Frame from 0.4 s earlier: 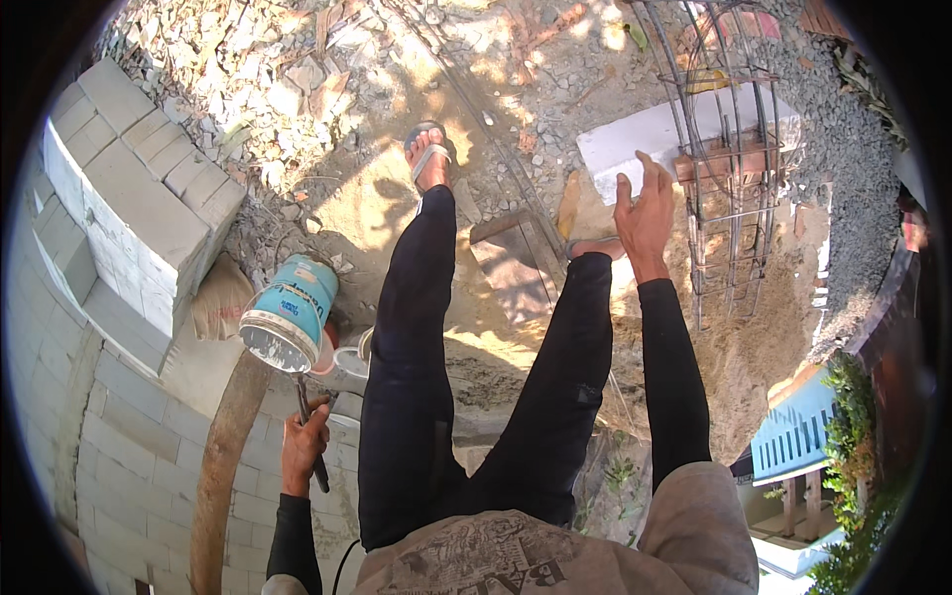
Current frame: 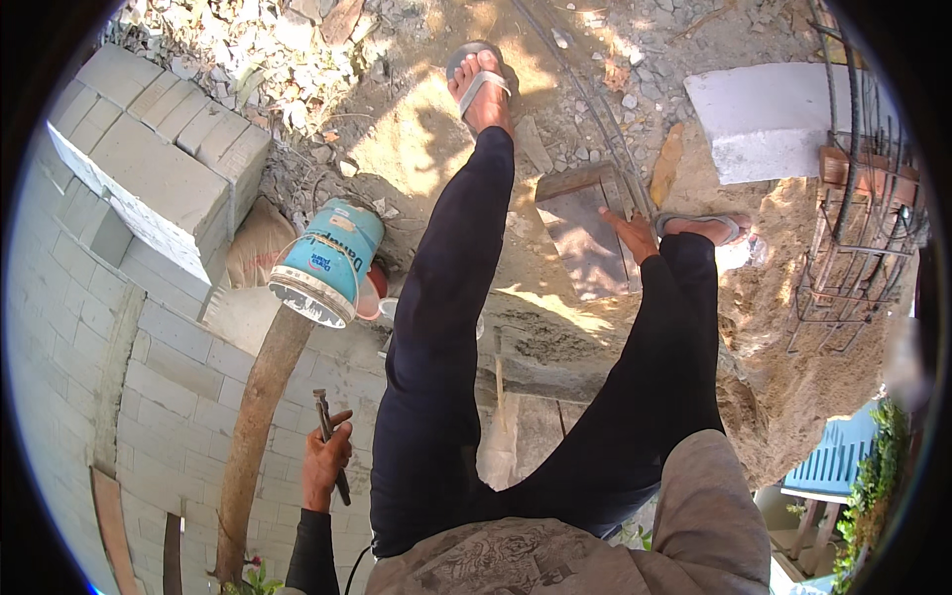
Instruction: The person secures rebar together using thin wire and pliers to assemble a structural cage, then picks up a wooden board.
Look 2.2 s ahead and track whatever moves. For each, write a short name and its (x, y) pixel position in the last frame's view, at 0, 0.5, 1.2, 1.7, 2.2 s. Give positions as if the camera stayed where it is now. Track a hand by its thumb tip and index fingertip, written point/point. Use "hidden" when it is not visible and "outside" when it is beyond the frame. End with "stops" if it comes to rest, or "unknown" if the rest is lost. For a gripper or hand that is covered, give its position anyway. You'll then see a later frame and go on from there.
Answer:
wooden board with end blocks: (591, 234) (561, 233) (192, 558) (48, 399) (215, 356)
dark metal pliers: (332, 445) (326, 438) (128, 357) (166, 431) (191, 468)
left hand: (348, 426)/(352, 417) (341, 413)/(340, 398) (141, 432)/(173, 311) (68, 443)/(66, 364) (195, 436)/(177, 401)
right hand: (602, 211)/(627, 209) (552, 259)/(577, 243) (499, 416)/(539, 353) (652, 13)/(721, 15) (798, 105)/(816, 112)

